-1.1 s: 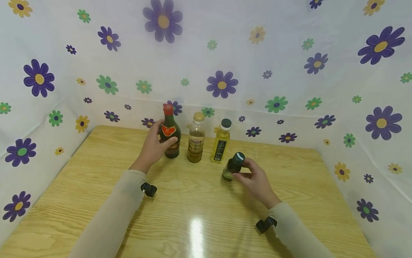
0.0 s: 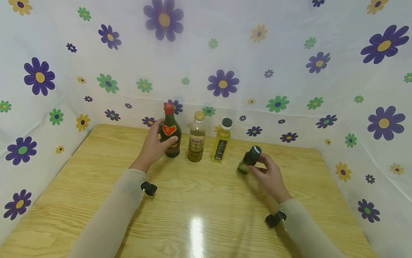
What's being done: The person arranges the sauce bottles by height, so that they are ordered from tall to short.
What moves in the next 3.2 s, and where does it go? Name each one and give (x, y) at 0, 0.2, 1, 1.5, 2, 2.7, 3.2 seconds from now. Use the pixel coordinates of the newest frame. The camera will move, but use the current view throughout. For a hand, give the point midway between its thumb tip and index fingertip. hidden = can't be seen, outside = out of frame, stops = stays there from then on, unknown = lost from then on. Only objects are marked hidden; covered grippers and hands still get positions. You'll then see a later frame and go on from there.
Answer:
small dark green bottle: (249, 160) (249, 158) (247, 154) (245, 153) stops
right hand: (250, 159) (251, 157) (248, 153) (247, 152) stops

